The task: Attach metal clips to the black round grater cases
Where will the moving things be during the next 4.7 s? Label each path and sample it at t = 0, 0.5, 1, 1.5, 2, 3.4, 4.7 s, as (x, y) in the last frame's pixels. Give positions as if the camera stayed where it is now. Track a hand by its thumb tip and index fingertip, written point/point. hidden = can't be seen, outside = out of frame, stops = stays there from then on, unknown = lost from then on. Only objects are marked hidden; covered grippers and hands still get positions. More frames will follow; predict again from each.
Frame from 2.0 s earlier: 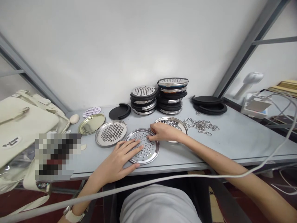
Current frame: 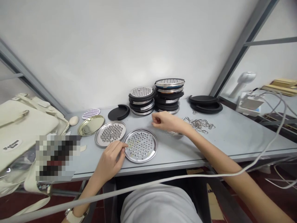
steel toothed round tray: (141, 146) (141, 146) (142, 152) (142, 153) (142, 152) hidden hidden
perforated steel grater lid: (172, 129) (149, 126) (142, 141) (142, 142) (142, 143) (142, 143) (146, 130)
left hand: (123, 150)/(128, 149) (122, 148)/(125, 146) (126, 148)/(126, 141) (137, 162)/(128, 139) (136, 162)/(132, 144) (129, 162)/(137, 155) (130, 124)/(130, 125)
right hand: (155, 124)/(158, 125) (153, 106)/(154, 105) (148, 123)/(147, 124) (147, 128)/(148, 130) (145, 127)/(146, 128) (142, 128)/(145, 130) (150, 117)/(152, 124)

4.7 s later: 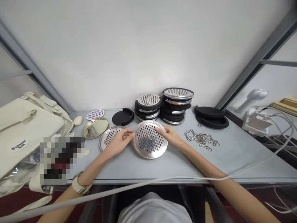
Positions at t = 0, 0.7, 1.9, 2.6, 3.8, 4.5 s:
perforated steel grater lid: (150, 139) (152, 136) (162, 133) (160, 138) (159, 145) (156, 148)
black round grater case: (123, 117) (122, 113) (155, 154) stops
left hand: (135, 133)/(135, 133) (128, 116)/(126, 117) (139, 146)/(147, 144) (145, 151)/(147, 146) (155, 171)/(143, 136) (155, 170)/(143, 137)
right hand: (156, 128)/(156, 134) (157, 125)/(157, 132) (167, 122)/(167, 131) (164, 129)/(167, 127) (177, 156)/(163, 135) (174, 161)/(162, 140)

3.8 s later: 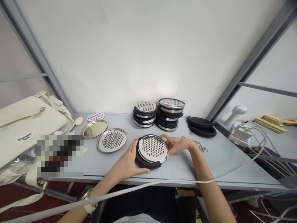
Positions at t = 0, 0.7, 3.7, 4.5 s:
black round grater case: (148, 156) (148, 156) (148, 155) (149, 147)
left hand: (148, 171)/(139, 139) (148, 171)/(139, 139) (146, 169)/(139, 142) (149, 160)/(148, 147)

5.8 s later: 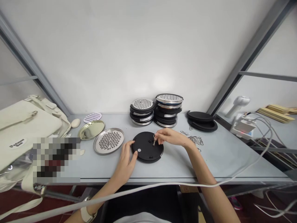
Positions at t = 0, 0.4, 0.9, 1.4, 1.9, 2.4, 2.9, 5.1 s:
black round grater case: (148, 147) (147, 146) (147, 146) (147, 146) (147, 147) (139, 152) stops
small metal clip: (155, 141) (148, 147) (143, 155) (144, 156) (158, 130) (153, 142) stops
left hand: (135, 151)/(135, 142) (143, 157)/(143, 148) (140, 153)/(141, 153) (140, 154)/(140, 152) (142, 159)/(143, 155) (141, 158)/(143, 159) (144, 163)/(150, 151) unknown
right hand: (155, 135)/(156, 142) (149, 141)/(148, 146) (145, 149)/(147, 154) (145, 159)/(144, 159) (157, 132)/(158, 135) (153, 139)/(155, 144) (153, 139)/(156, 146) (154, 141)/(157, 148)

